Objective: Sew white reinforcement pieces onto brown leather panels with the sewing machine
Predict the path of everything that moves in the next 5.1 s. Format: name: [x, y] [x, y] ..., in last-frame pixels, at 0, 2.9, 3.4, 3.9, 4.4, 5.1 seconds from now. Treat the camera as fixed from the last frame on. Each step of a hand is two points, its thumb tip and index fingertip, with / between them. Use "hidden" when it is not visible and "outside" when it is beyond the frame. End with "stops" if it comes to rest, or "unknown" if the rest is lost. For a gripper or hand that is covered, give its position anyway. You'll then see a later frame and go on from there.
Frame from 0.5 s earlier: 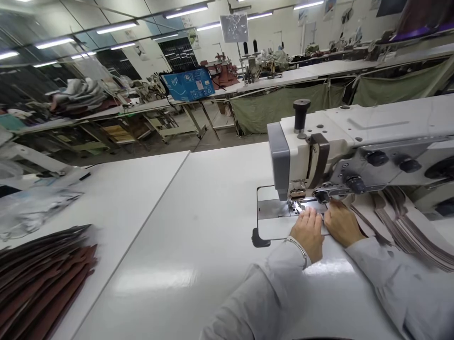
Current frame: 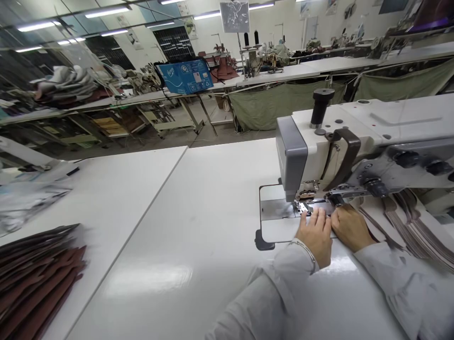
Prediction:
brown leather panel: hidden outside [191, 249] [261, 221] [253, 218] [253, 218]
curved white reinforcement piece: hidden hidden hidden hidden [392, 230] [417, 262]
left hand: [333, 241]/[330, 218] outside/[72, 311] [203, 297]/[222, 276] [396, 252]/[393, 227] [390, 239]/[387, 238] [349, 256]/[358, 259]
right hand: [337, 215]/[331, 208] [315, 245]/[305, 232] [298, 317]/[285, 282] [307, 316]/[309, 311] [427, 278]/[409, 264] [361, 222]/[356, 210]

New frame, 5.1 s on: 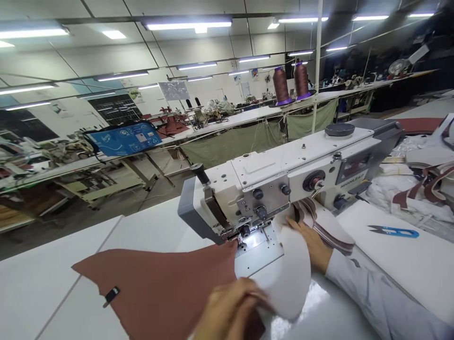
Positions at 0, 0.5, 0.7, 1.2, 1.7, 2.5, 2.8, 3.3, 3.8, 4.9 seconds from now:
brown leather panel: [162, 288] [173, 297] [157, 305] [153, 275] [160, 269] [162, 266] [171, 251] [177, 243] [177, 243] [183, 238]
curved white reinforcement piece: [292, 267] [206, 282] [181, 286] [213, 258] [215, 261] [217, 255] [223, 250] [226, 248] stops
right hand: [289, 240]/[283, 230] outside/[230, 317] outside/[235, 335] [236, 315]/[229, 320] [236, 314]/[229, 317] [238, 302]/[233, 308] [241, 286]/[236, 291] [242, 281]/[237, 286] [242, 280]/[240, 287] [242, 297]/[229, 288]

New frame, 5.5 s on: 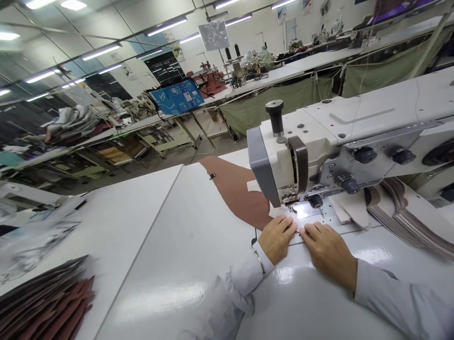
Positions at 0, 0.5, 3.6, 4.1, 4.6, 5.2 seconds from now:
curved white reinforcement piece: [280, 212] [273, 204] hidden hidden hidden hidden
brown leather panel: hidden hidden hidden outside outside [210, 287]
left hand: [295, 232]/[299, 228] [288, 222]/[294, 221] unknown
right hand: [310, 238]/[303, 235] [308, 225]/[297, 224] unknown

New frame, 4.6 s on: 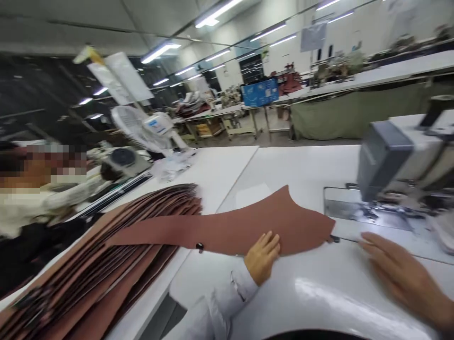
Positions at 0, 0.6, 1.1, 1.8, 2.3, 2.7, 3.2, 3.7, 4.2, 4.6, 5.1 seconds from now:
brown leather panel: [245, 227] [341, 209] [348, 207] [348, 207] [348, 207] [348, 207] [307, 212] [341, 171] stops
curved white reinforcement piece: hidden hidden outside outside outside outside [302, 210] [343, 198] stops
left hand: [272, 252]/[279, 245] outside outside outside outside outside [304, 231]/[316, 223] [346, 219]/[356, 217] [355, 230]/[365, 226] stops

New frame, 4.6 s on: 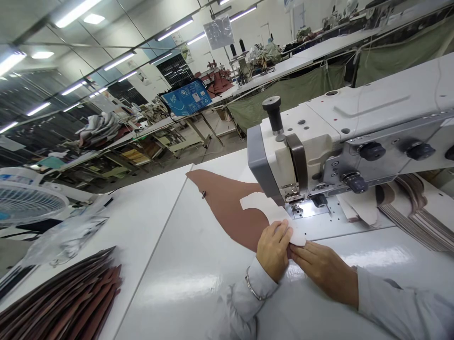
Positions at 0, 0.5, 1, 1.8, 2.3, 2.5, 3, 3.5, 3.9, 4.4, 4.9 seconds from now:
brown leather panel: [229, 208] [232, 206] [231, 206] [232, 196] [231, 195] [231, 194] [234, 191] [241, 190] [242, 191] [238, 193] [235, 185]
curved white reinforcement piece: [271, 210] [271, 210] [273, 210] [278, 206] [277, 205] [277, 205] [277, 204] [283, 209] [284, 209] [285, 210] [276, 201]
left hand: [286, 241]/[293, 231] [285, 242]/[293, 234] [285, 243]/[293, 233] [292, 233]/[301, 225] [292, 232]/[300, 224] [293, 229]/[301, 223] [293, 226]/[299, 220] [299, 224]/[300, 228] [302, 226]/[301, 230] [301, 231]/[303, 232] [292, 221]/[299, 221]
right hand: [301, 259]/[290, 259] [300, 258]/[291, 258] [299, 257]/[291, 258] [305, 247]/[296, 247] [306, 245]/[295, 245] [305, 242]/[295, 243] [302, 240]/[295, 242] [302, 254]/[286, 243] [300, 255]/[286, 245] [319, 240]/[307, 234] [311, 225]/[302, 223]

